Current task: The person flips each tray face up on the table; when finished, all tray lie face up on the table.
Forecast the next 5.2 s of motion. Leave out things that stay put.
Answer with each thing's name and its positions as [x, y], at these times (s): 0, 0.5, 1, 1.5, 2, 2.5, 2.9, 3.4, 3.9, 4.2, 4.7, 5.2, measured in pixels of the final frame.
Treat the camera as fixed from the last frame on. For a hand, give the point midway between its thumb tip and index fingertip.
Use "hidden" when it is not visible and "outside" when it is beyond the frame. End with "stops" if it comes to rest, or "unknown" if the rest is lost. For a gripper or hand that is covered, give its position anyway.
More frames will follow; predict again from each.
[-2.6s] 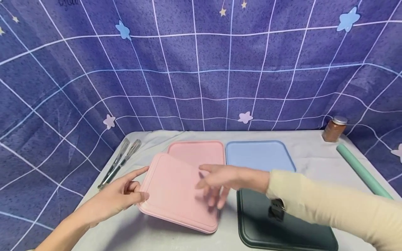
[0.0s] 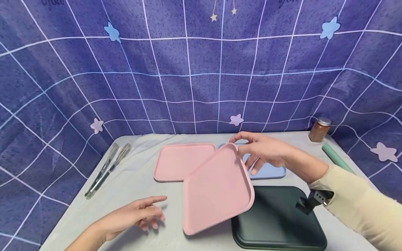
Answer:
pink tray: [218, 190] [209, 195] [203, 199] [191, 197] [186, 202] [182, 206] [183, 208] stops
left hand: [158, 203] [161, 198] [157, 202] [144, 195] [141, 203] [137, 203] [140, 205] stops
right hand: [229, 150] [230, 161] [228, 166] [223, 179] [219, 185] [216, 194] [217, 200] stops

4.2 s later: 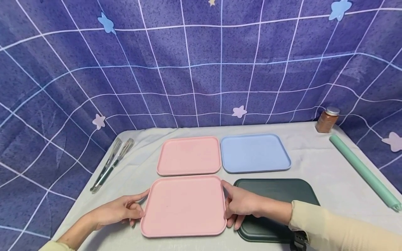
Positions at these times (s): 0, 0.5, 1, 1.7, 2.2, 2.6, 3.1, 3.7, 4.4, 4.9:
dark green tray: [280, 210] [280, 210] [280, 210] [280, 210] [280, 210] [280, 210] [279, 208] [278, 204] [278, 202] [277, 200]
left hand: [143, 201] [143, 202] [143, 202] [211, 181] [230, 204] [232, 208] [231, 205] [234, 196] [236, 191] [238, 188]
right hand: [218, 197] [217, 198] [217, 196] [292, 189] [311, 196] [308, 195] [307, 193] [308, 195] [306, 193] [305, 192]

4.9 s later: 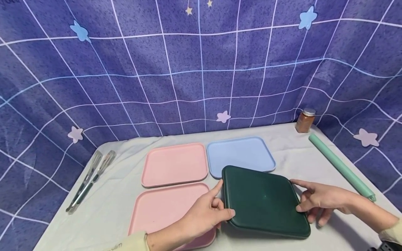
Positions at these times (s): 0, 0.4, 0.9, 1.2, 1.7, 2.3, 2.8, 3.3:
left hand: [225, 193] [225, 193] [225, 192] [225, 191] [225, 191] [226, 188] [231, 189] [236, 187]
right hand: [289, 192] [289, 192] [289, 193] [289, 193] [279, 180] [227, 163] [225, 161] [231, 161]

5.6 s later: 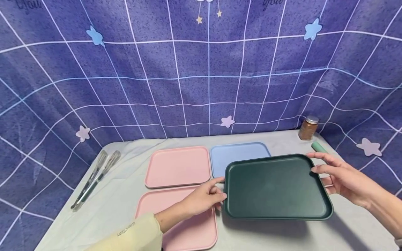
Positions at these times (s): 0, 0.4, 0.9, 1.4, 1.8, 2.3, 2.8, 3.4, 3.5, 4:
dark green tray: [276, 188] [271, 188] [265, 193] [260, 198] [262, 205] [263, 209] [263, 209] [262, 210] [262, 210] hidden
left hand: [222, 186] [218, 183] [214, 186] [212, 190] [214, 197] [216, 203] stops
right hand: [306, 162] [302, 166] [300, 180] [294, 186] [295, 195] [294, 199] stops

